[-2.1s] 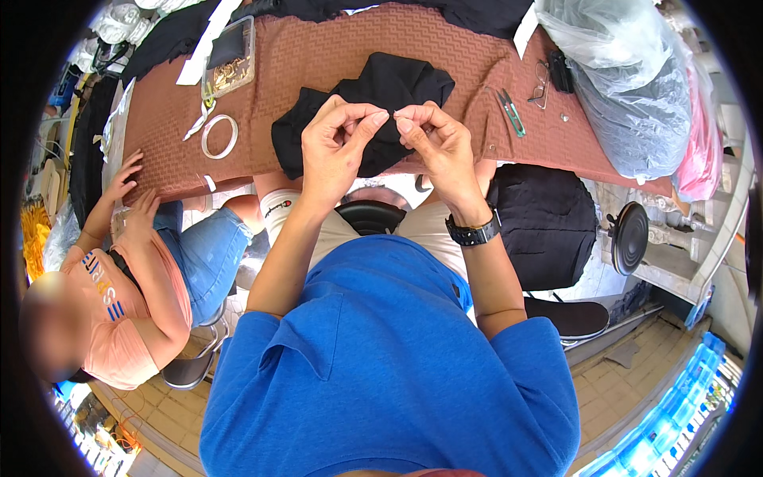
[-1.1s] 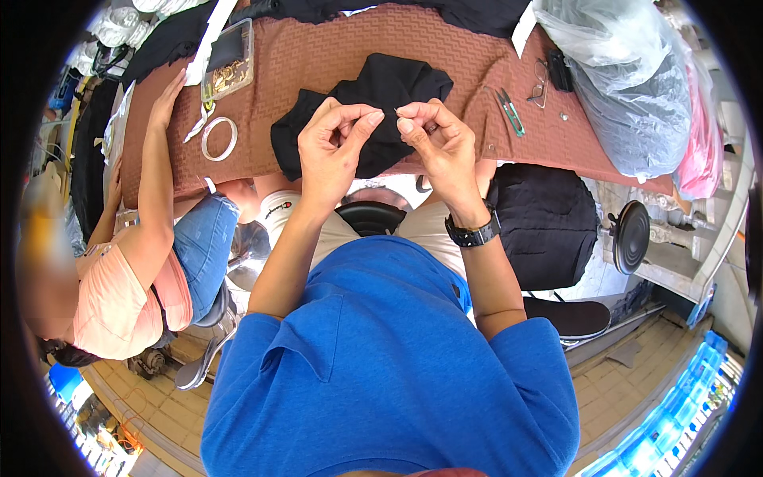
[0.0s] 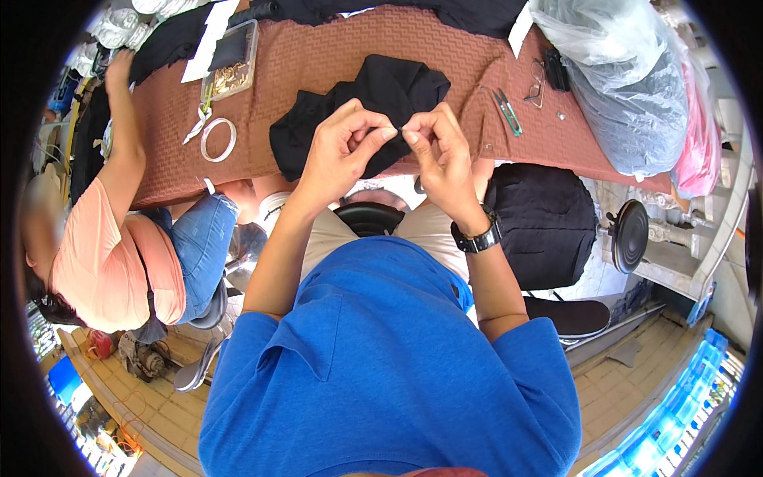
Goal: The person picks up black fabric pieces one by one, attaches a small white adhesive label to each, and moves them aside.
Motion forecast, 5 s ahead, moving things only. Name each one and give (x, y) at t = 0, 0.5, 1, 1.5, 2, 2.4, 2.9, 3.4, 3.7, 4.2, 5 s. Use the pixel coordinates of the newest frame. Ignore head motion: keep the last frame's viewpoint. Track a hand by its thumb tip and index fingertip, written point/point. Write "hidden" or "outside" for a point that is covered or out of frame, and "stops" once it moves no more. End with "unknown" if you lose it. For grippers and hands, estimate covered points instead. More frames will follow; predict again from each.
black fabric panel with a small tag: (367, 100) (367, 100) (367, 100) (367, 100) (367, 100) (367, 100) (367, 100) (367, 100) (367, 100) (365, 120) (352, 89)
sewing needle with thread: (401, 130) (406, 126) (393, 128) (443, 120) (526, 122) hidden hidden hidden hidden hidden hidden
left hand: (391, 133)/(388, 127) (397, 138)/(394, 132) (387, 132)/(387, 124) (382, 149)/(377, 145) (411, 200)/(416, 184) (507, 426)/(554, 440) unknown
right hand: (409, 133)/(410, 131) (406, 131)/(408, 129) (393, 136)/(391, 132) (457, 121)/(455, 121) (533, 125)/(531, 122) (523, 93)/(522, 89) (525, 89)/(524, 88) (527, 84)/(532, 78) (476, 92)/(479, 84) (410, 128)/(411, 123) (468, 64)/(460, 63)

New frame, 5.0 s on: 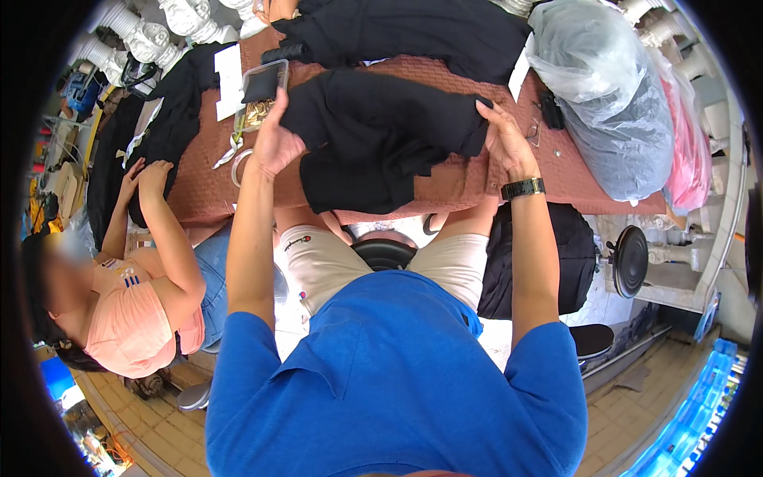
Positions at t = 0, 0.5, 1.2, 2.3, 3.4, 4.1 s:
black fabric panel with a small tag: (376, 131) (391, 99) (397, 98) (381, 139) stops
left hand: (304, 105)/(325, 103) (259, 70)/(278, 69) (220, 30)/(222, 17) (278, 223)/(281, 210) (431, 169)/(434, 139) (430, 170)/(430, 158)
right hand: (471, 109)/(464, 109) (535, 80)/(523, 69) (591, 38)/(584, 30) (501, 188)/(501, 179) (444, 157)/(447, 152) (445, 156)/(441, 153)

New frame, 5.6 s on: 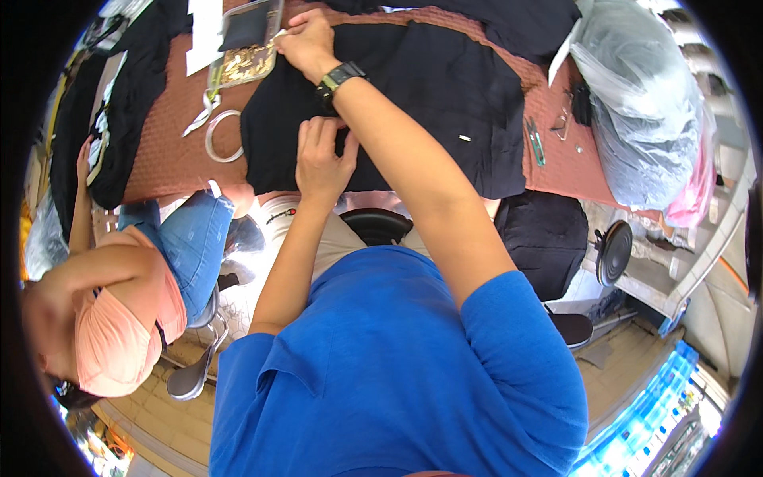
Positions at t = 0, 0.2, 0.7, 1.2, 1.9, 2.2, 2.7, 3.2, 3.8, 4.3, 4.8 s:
black fabric panel with a small tag: (399, 101) (399, 101) (399, 101) (399, 101) (399, 101) (399, 101) (399, 101) (403, 109) (396, 115) (329, 128) (361, 142)
left hand: (352, 134)/(345, 125) (352, 137)/(343, 127) (351, 129)/(342, 124) (458, 139)/(458, 134) (455, 131)/(456, 121) (394, 121)/(398, 112) (398, 146)/(400, 136) (411, 168)/(415, 158) (413, 181)/(409, 158) (311, 197)/(312, 186) (312, 189)/(325, 188)
right hand: (279, 39)/(297, 23) (273, 42)/(295, 23) (296, 56)/(321, 29) (479, 157)/(477, 142) (484, 152)/(489, 139) (503, 141)/(512, 130) (512, 135)/(518, 131) (505, 122)/(509, 128) (485, 167)/(490, 151) (297, 348)/(268, 325) (528, 122)/(498, 82)

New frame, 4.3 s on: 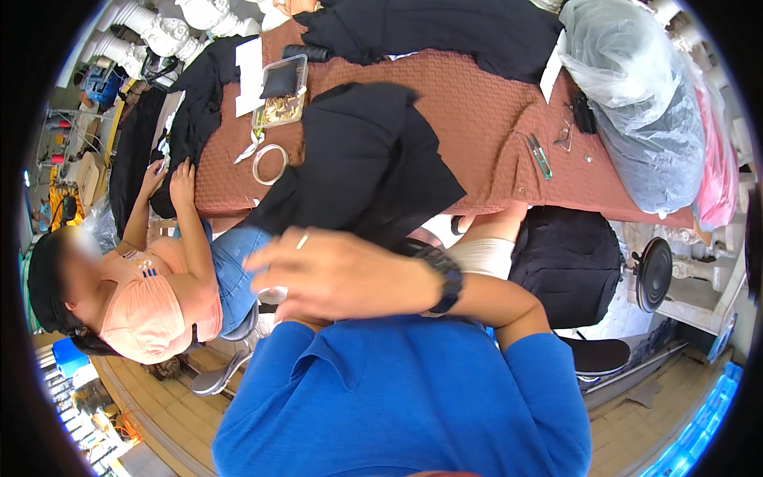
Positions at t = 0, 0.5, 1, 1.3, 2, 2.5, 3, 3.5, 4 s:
black fabric panel with a small tag: (358, 167) (372, 169) (437, 131) (438, 139) (449, 59) (442, 57) (436, 64) (457, 57) (560, 245)
left hand: (343, 227)/(345, 219) (342, 219)/(356, 220) (286, 124)/(312, 112) (303, 118)/(302, 104) (256, 1)/outside outside outside outside (464, 226)/(432, 188)
right hand: (288, 306)/(266, 273) (480, 118)/(456, 95) (566, 60)/(546, 54) (596, 56)/(576, 52) (633, 28)/(626, 15) (649, 35)/(643, 24) (638, 31)/(634, 31) (664, 55)/(661, 61) (743, 287)/(733, 285)

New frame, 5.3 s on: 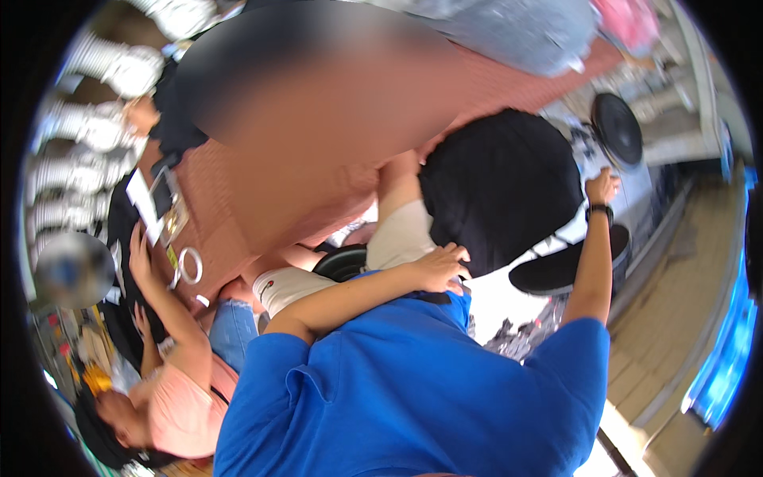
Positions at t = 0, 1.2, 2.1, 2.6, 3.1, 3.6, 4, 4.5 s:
black fabric panel with neckline: hidden (195, 83) (209, 255) (263, 178) (271, 173) (272, 183) (294, 199) (305, 187)
left hand: (459, 288)/(468, 275) (201, 180)/(225, 147) (115, 244)/(112, 210) (218, 227)/(205, 220) (216, 216)/(203, 213) (195, 246)/(196, 248) (242, 239)/(230, 230) (223, 170)/(224, 173)
right hand: (596, 178)/(605, 168) (158, 116)/(161, 112) (247, 270)/(230, 172) (372, 177)/(389, 171) (364, 191)/(369, 184) (413, 151)/(411, 155) (391, 151)/(396, 139) (318, 80)/(324, 74)

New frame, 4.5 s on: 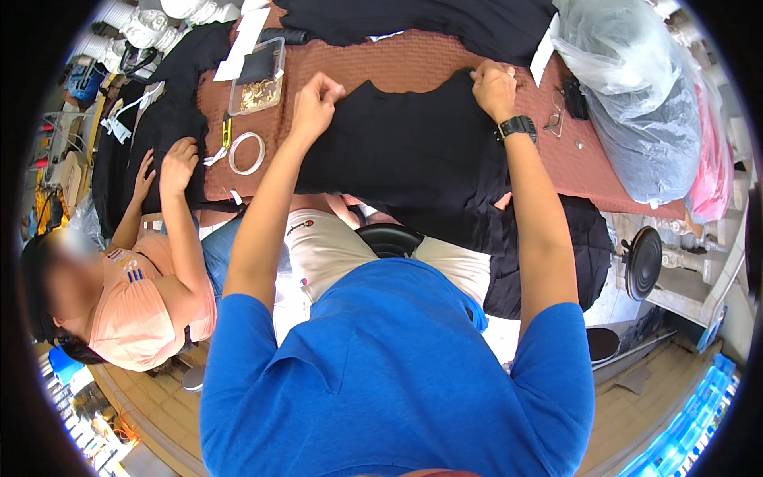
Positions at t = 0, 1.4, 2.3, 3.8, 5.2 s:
black fabric panel with neckline: (403, 155) (424, 150) (425, 144) (409, 141) (418, 129)
white paper strip: (544, 54) (544, 54) (544, 54) (544, 54) (469, 94)
left hand: (337, 86)/(334, 90) (460, 77)/(467, 62) (469, 69)/(468, 45) (327, 53)/(322, 48) (465, 46)/(467, 52)
right hand: (472, 74)/(479, 72) (479, 56)/(487, 50) (476, 73)/(475, 58) (464, 76)/(468, 53) (488, 143)/(491, 135)

